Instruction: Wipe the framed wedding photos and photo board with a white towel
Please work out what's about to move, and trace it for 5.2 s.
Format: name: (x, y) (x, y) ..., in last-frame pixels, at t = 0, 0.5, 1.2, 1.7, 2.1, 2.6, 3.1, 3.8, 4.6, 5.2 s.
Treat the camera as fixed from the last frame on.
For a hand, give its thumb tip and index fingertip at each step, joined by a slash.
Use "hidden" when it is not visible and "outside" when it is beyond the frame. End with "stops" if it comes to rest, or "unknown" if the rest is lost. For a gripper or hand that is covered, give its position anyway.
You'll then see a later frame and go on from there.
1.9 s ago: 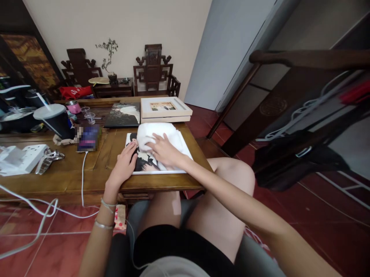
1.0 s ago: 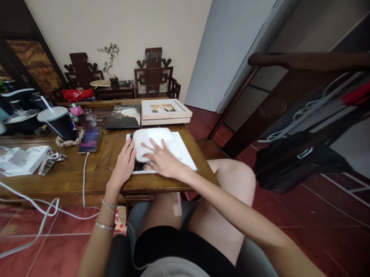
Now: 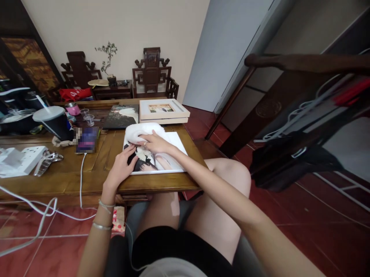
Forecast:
folded white towel: (146, 134) (171, 159) (172, 144) (169, 140) (174, 148) (169, 140) (174, 155) (168, 132) (164, 133) (164, 159)
right hand: (140, 142)/(133, 140) (172, 179)/(164, 182) (168, 161)/(159, 159) (166, 151)/(158, 149) (171, 163)/(163, 163) (165, 149)/(158, 148) (173, 174)/(164, 175) (162, 141)/(157, 140) (155, 144)/(149, 141) (166, 177)/(158, 179)

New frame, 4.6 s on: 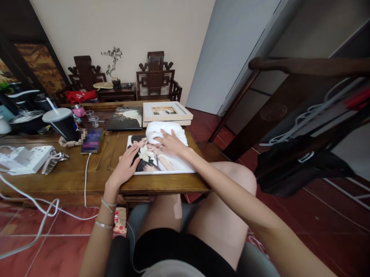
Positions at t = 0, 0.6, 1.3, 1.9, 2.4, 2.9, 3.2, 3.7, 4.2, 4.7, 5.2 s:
folded white towel: (166, 135) (166, 160) (170, 160) (166, 141) (170, 161) (143, 136) (161, 136) (175, 157) (172, 133) (178, 166) (175, 132)
right hand: (158, 146)/(152, 143) (168, 178)/(160, 181) (166, 179)/(158, 180) (155, 152)/(150, 149) (171, 180)/(161, 180) (134, 143)/(130, 143) (153, 139)/(149, 140) (173, 176)/(165, 179) (166, 140)/(160, 140) (178, 185)/(170, 188) (169, 136)/(166, 139)

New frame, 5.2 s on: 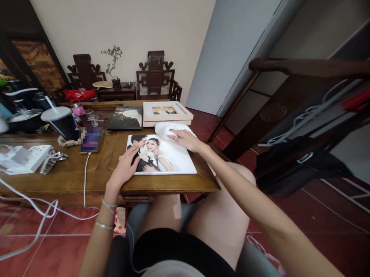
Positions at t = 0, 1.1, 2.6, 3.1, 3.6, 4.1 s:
folded white towel: (175, 132) (167, 137) (178, 148) (159, 159) (172, 141) (155, 137)
left hand: (140, 157)/(142, 148) (140, 157)/(142, 148) (139, 157)/(142, 148) (134, 150)/(137, 141) (141, 156)/(143, 148) (142, 157)/(144, 151)
right hand: (169, 136)/(166, 139) (160, 151)/(153, 146) (176, 157)/(168, 155) (154, 181)/(144, 181) (162, 148)/(156, 149) (149, 143)/(143, 145)

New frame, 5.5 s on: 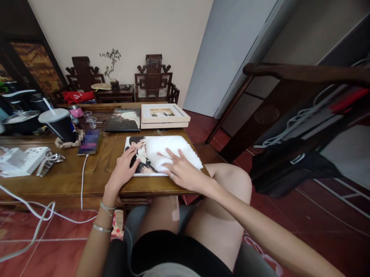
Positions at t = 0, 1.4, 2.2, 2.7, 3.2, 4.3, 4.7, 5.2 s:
folded white towel: (171, 153) (171, 151) (170, 165) (159, 139) (173, 159) (170, 142) (143, 137) (174, 149)
right hand: (166, 171)/(160, 170) (168, 162)/(160, 163) (165, 181)/(160, 183) (152, 151)/(145, 148) (171, 175)/(164, 176) (159, 148)/(154, 148) (133, 145)/(130, 146) (169, 164)/(162, 163)

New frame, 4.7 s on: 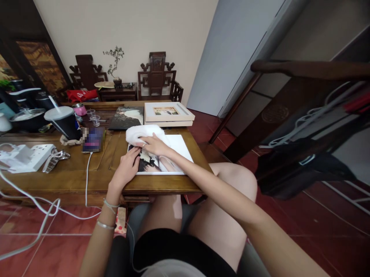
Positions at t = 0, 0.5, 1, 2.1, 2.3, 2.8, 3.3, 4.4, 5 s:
folded white towel: (146, 135) (178, 148) (173, 137) (173, 132) (175, 143) (168, 145) (166, 159) (170, 159) (145, 135)
right hand: (137, 143)/(133, 144) (172, 163)/(166, 162) (165, 143)/(161, 144) (166, 134)/(165, 140) (168, 153)/(162, 154) (160, 156)/(153, 154) (158, 177)/(150, 175) (166, 176)/(159, 178) (134, 141)/(131, 144)

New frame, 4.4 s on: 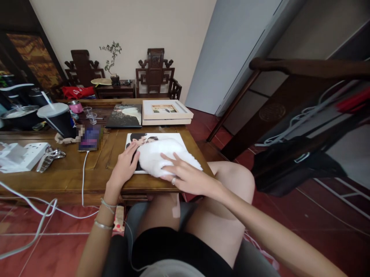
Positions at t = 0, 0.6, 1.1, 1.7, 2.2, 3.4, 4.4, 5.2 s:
folded white towel: (168, 158) (143, 133) (180, 141) (175, 137) (178, 161) (176, 150) (170, 139) (178, 146)
right hand: (165, 175)/(157, 176) (131, 139)/(129, 142) (171, 151)/(167, 149) (167, 147)/(161, 143) (173, 180)/(166, 180) (173, 164)/(166, 164) (160, 152)/(156, 148) (172, 158)/(166, 157)

